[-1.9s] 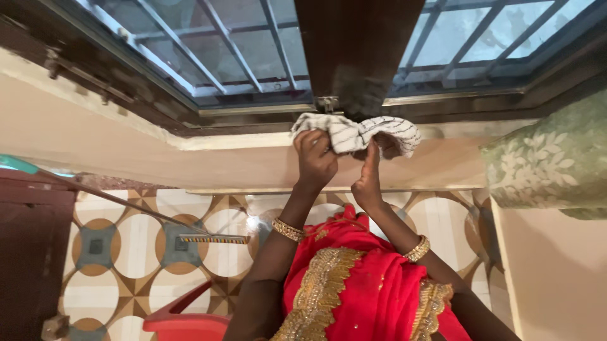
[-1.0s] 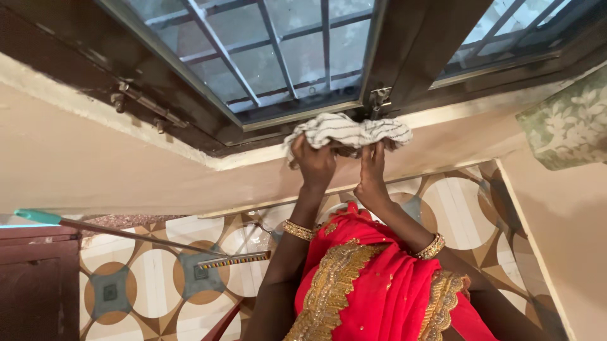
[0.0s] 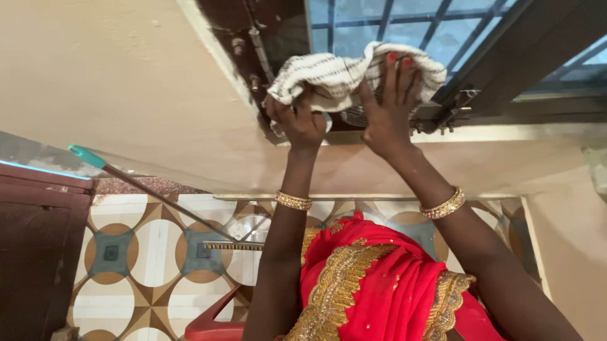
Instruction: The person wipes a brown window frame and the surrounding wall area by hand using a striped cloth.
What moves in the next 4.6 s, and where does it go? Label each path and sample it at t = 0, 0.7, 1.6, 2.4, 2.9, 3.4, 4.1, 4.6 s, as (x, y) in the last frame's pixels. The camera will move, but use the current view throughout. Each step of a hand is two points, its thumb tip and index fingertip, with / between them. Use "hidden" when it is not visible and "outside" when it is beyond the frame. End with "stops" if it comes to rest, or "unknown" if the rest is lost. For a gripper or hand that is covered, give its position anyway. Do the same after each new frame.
white striped cloth: (353, 76) (329, 61) outside outside (354, 4) outside outside outside
left hand: (310, 109)/(304, 90) (299, 111)/(298, 87) (301, 42)/outside (315, 55)/(316, 29) (328, 58)/(317, 22) (351, 31)/outside outside outside
right hand: (374, 114)/(361, 83) (329, 79)/(324, 42) outside (326, 29)/outside (357, 36)/outside (347, 20)/outside outside outside

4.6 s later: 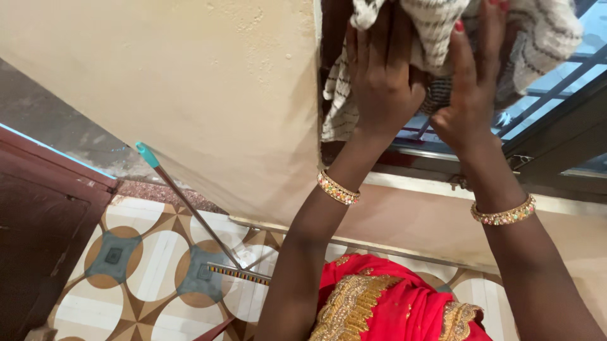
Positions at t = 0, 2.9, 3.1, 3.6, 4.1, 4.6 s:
white striped cloth: (441, 33) (444, 79) (534, 95) (456, 157) (441, 162) (437, 166)
left hand: (417, 58)/(402, 9) (545, 77)/(581, 48) (512, 112)/(537, 97) (445, 172)/(454, 162) (432, 185)/(456, 171) (429, 191)/(453, 174)

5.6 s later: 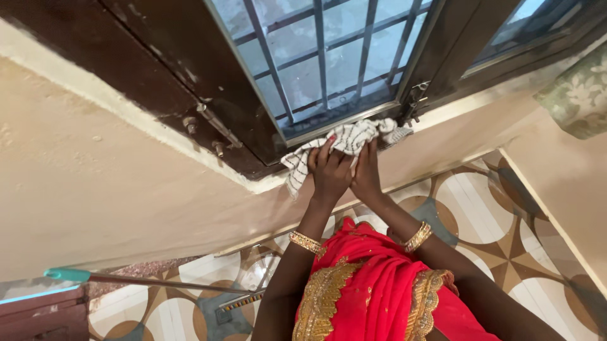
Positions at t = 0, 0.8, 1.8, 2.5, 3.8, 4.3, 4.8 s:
white striped cloth: (349, 139) (348, 137) (381, 126) (458, 172) (488, 155) (515, 115) (446, 23)
left hand: (346, 157)/(351, 151) (345, 157)/(353, 143) (376, 160)/(388, 139) (398, 139)/(395, 128) (426, 104)/(402, 98) (480, 152)/(496, 125) (445, 60)/(442, 45)
right hand: (348, 162)/(364, 137) (356, 161)/(364, 133) (399, 180)/(405, 131) (487, 140)/(491, 151) (500, 125)/(510, 135) (580, 123)/(541, 121) (433, 54)/(443, 19)

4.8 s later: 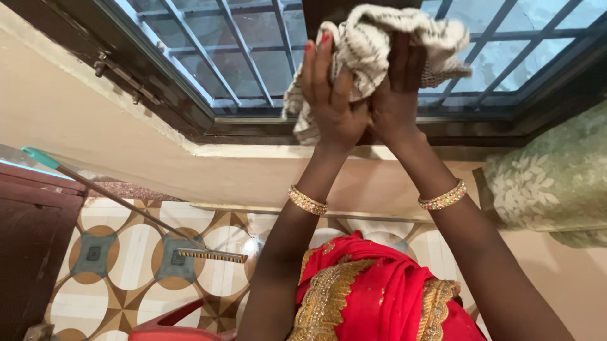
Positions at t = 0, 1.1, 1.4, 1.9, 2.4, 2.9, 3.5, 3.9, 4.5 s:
white striped cloth: (375, 52) (360, 62) (346, 30) (347, 33) (337, 65) (329, 76) (328, 87) (315, 56) (351, 72)
left hand: (359, 84)/(346, 66) (354, 86)/(335, 59) (343, 55)/(316, 22) (350, 56)/(322, 29) (339, 86)/(317, 61) (325, 97)/(315, 76) (326, 101)/(309, 81) (308, 77)/(268, 61) (338, 91)/(338, 66)
right hand: (373, 80)/(385, 50) (359, 87)/(373, 57) (351, 77)/(360, 27) (344, 85)/(364, 30) (341, 119)/(353, 66) (336, 136)/(344, 77) (331, 145)/(336, 83) (345, 152)/(350, 92) (366, 144)/(378, 76)

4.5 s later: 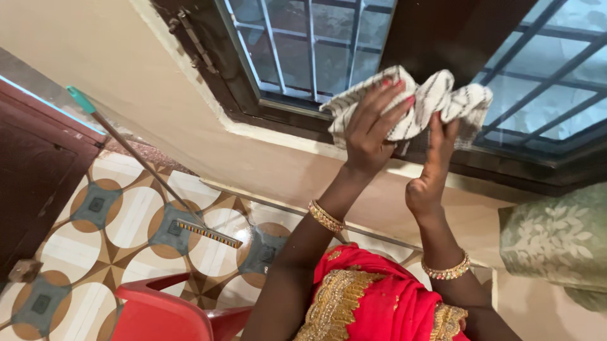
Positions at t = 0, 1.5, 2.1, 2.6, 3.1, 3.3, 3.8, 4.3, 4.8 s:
white striped cloth: (417, 106) (445, 86) (440, 17) (442, 55) (442, 65) (440, 64) (449, 47) (454, 39) (423, 74)
left hand: (397, 120)/(409, 98) (423, 112)/(418, 80) (455, 48)/outside (428, 92)/(404, 60) (426, 109)/(381, 77) (425, 103)/(377, 71) (439, 68)/(389, 22) (443, 60)/(408, 11) (406, 107)/(381, 74)
right hand: (416, 182)/(441, 115) (436, 123)/(483, 72) (447, 74)/outside (439, 66)/(500, 11) (440, 74)/(491, 17) (436, 72)/(489, 19) (439, 82)/(492, 27) (447, 109)/(504, 26) (430, 124)/(460, 43)

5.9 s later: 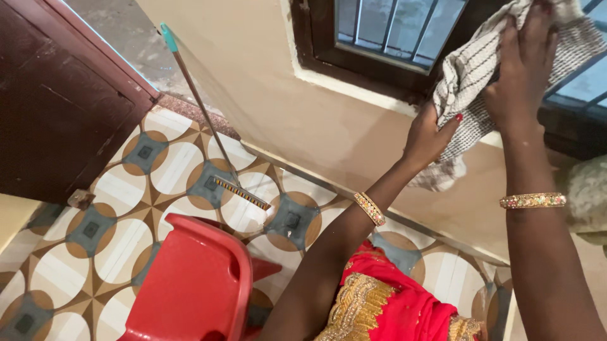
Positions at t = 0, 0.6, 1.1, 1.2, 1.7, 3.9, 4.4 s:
white striped cloth: (479, 81) (479, 45) outside outside outside outside outside
left hand: (458, 118)/(446, 91) (444, 67)/(430, 46) outside outside outside unknown
right hand: (510, 79)/(514, 28) (525, 50)/outside outside outside outside outside outside

